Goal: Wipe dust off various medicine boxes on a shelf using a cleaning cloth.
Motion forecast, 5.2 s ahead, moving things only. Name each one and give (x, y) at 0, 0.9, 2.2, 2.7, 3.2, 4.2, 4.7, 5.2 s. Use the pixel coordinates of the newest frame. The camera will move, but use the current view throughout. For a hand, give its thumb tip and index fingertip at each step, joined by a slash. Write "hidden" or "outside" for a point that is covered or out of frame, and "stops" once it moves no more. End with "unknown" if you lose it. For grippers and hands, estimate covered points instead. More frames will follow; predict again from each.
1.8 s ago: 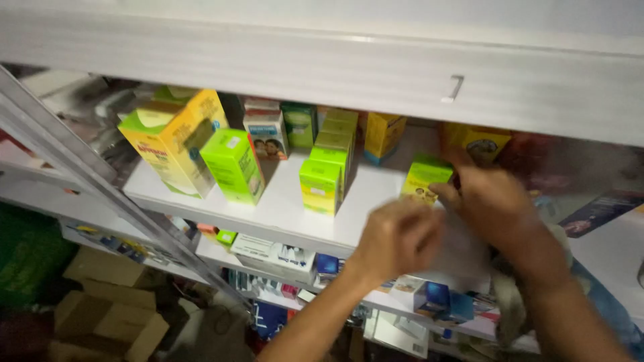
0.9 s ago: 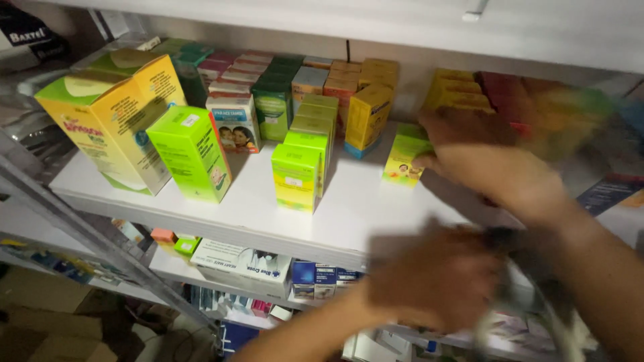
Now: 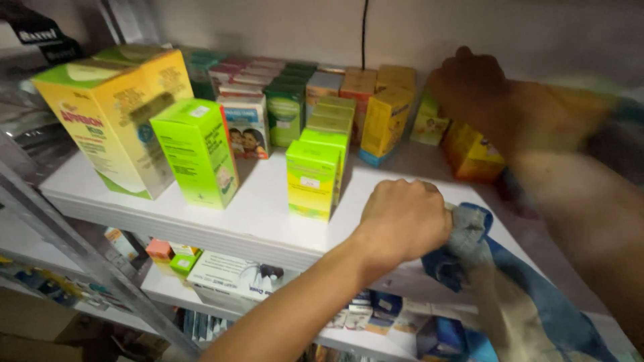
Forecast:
blue and cream checked cloth: (503, 282) (491, 276) (354, 272) (425, 300) (442, 276) (465, 274) (467, 270) (430, 287)
small green and yellow medicine box: (431, 119) (421, 107) (427, 105) (427, 105) hidden hidden hidden hidden
small green and yellow medicine box: (312, 180) (312, 180) (316, 179) (431, 197) (446, 127) (437, 110) (436, 113) (402, 106)
left hand: (441, 213)/(424, 217) (436, 211)/(423, 221) (327, 210)/(292, 184) (441, 221)/(408, 220) (445, 185)/(443, 192) (459, 173)/(447, 167) (458, 174)/(448, 168) (420, 225)/(394, 224)
right hand: (447, 100)/(445, 79) (515, 121)/(515, 101) (333, 193)/(332, 162) (463, 215)/(461, 168) (455, 133)/(460, 97) (456, 122)/(452, 83) (454, 102)/(452, 84) (410, 122)/(415, 99)

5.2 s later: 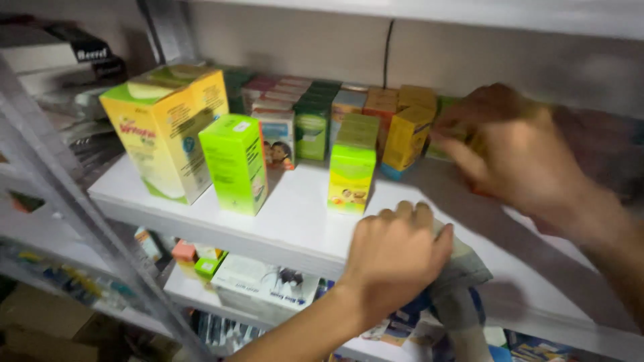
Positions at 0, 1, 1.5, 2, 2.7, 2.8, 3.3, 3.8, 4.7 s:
blue and cream checked cloth: (455, 292) (429, 301) (460, 279) (469, 280) (463, 294) (434, 286) (356, 256) (422, 279) (452, 268)
small green and yellow medicine box: (350, 179) (447, 205) (460, 158) (457, 151) (448, 155) (459, 128) stops
yellow and orange E-Zinc box: (355, 141) (355, 141) (355, 141) (355, 141) (355, 141) (355, 141) (364, 171) (465, 200) (456, 157)
left hand: (448, 234)/(423, 232) (421, 242)/(412, 243) (468, 215)/(458, 213) (476, 218)/(455, 218) (445, 238)/(440, 243) (415, 241)/(411, 245) (345, 187)/(338, 186) (432, 224)/(427, 220) (471, 218)/(442, 205)
right hand: (442, 142)/(447, 123) (462, 209)/(474, 167) (509, 183)/(508, 201) (479, 140)/(481, 121) (452, 160)/(466, 129) (427, 165)/(441, 142) (383, 167)/(391, 145) (491, 208)/(492, 166) (469, 173)/(483, 132)

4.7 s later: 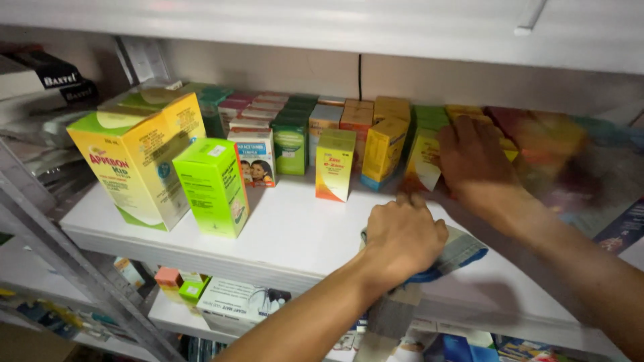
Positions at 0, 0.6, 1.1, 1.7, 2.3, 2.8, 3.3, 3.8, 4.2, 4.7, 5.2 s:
blue and cream checked cloth: (428, 274) (426, 276) (316, 271) (319, 279) (372, 277) (367, 276) (357, 284) (305, 279) (306, 282) (349, 279) (360, 282)
yellow and orange E-Zinc box: (424, 161) (426, 160) hidden hidden (433, 146) hidden hidden hidden hidden hidden hidden
yellow-green E-Zinc cartoon box: (333, 171) (333, 171) (308, 170) (349, 190) (443, 192) (448, 172) (434, 163) (434, 163) (434, 163) hidden hidden
yellow-green E-Zinc cartoon box: (338, 136) (338, 136) (338, 136) (338, 136) (338, 136) (338, 136) (338, 136) (334, 155) (328, 159) (412, 185) (432, 180)
left hand: (441, 222)/(414, 210) (439, 222)/(412, 222) (337, 193)/(308, 202) (341, 210)/(326, 208) (419, 216)/(408, 219) (409, 197)/(403, 200) (395, 203)/(390, 206) (330, 189)/(301, 163) (331, 190)/(294, 139) (401, 209)/(381, 184) (420, 213)/(402, 208)
right hand: (437, 177)/(448, 136) (450, 160)/(449, 136) (344, 165)/(341, 131) (368, 184)/(393, 150) (469, 193)/(467, 165) (460, 193)/(452, 148) (442, 179)/(459, 153) (344, 146)/(349, 115) (336, 160)/(329, 130) (424, 196)/(435, 159) (475, 188)/(488, 190)

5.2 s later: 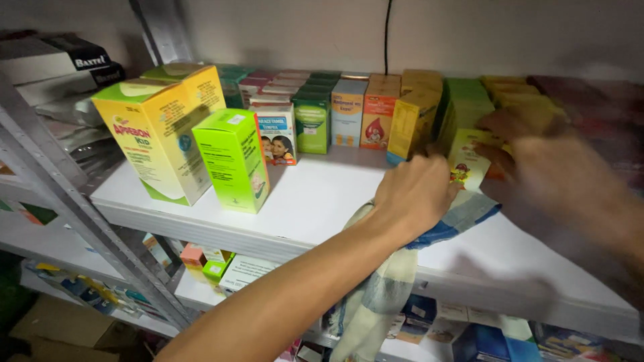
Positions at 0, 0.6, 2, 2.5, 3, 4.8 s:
blue and cream checked cloth: (392, 263) (427, 260) (552, 320) (411, 222) (400, 213) (426, 222)
yellow-green E-Zinc cartoon box: (468, 161) (478, 150) stops
left hand: (457, 192)/(436, 188) (485, 175)/(448, 173) (553, 193)/(520, 191) unknown
right hand: (517, 168)/(532, 170) (498, 249)/(509, 197) (526, 253)/(564, 187) (445, 240)/(425, 204) (431, 239)/(415, 202) (460, 254)/(440, 221)

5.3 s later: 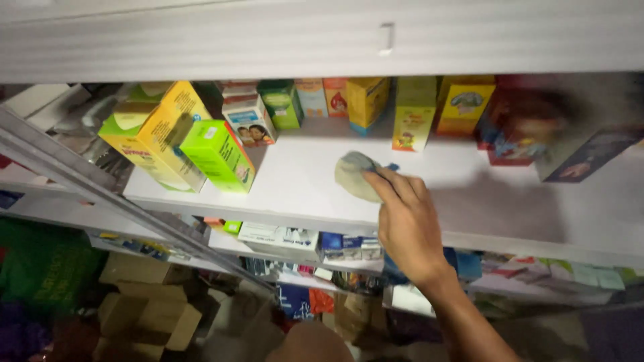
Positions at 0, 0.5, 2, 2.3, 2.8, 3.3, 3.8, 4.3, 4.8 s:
blue and cream checked cloth: (362, 178) (361, 163) (340, 142) (351, 164) (372, 170) (371, 185) (380, 197) (364, 212) (385, 217)
right hand: (387, 206)/(367, 179) (352, 204)/(367, 188) (308, 188)/(342, 154) (331, 209)/(354, 169) (358, 203)/(358, 175) (369, 199)/(367, 174) (384, 201)/(371, 180) (356, 201)/(368, 166) (423, 179)/(437, 150)

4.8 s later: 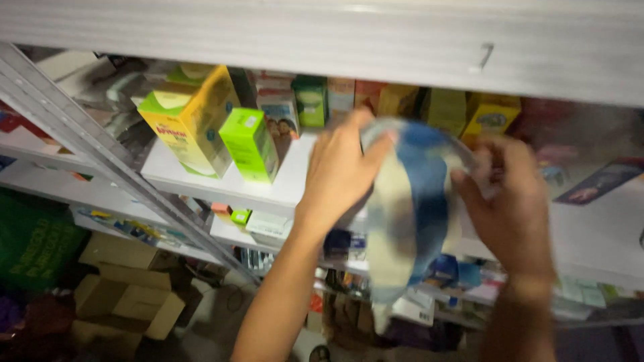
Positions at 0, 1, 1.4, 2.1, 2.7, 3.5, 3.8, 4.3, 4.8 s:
blue and cream checked cloth: (413, 206) (397, 169) (480, 187) (339, 154) (372, 167) (477, 197) (412, 191) (393, 210) (386, 198)
left hand: (397, 143)/(380, 133) (403, 206)/(398, 168) (506, 233)/(490, 196) (342, 180)/(331, 147) (395, 210)/(381, 171) (495, 225)/(467, 191) (406, 181)/(390, 153) (381, 161)/(359, 147) (360, 135)/(336, 134)
right hand: (453, 174)/(469, 149) (417, 219)/(412, 181) (524, 233)/(515, 198) (346, 183)/(344, 156) (396, 208)/(394, 177) (507, 227)/(485, 195) (421, 196)/(407, 164) (387, 171)/(378, 147) (377, 157)/(366, 129)

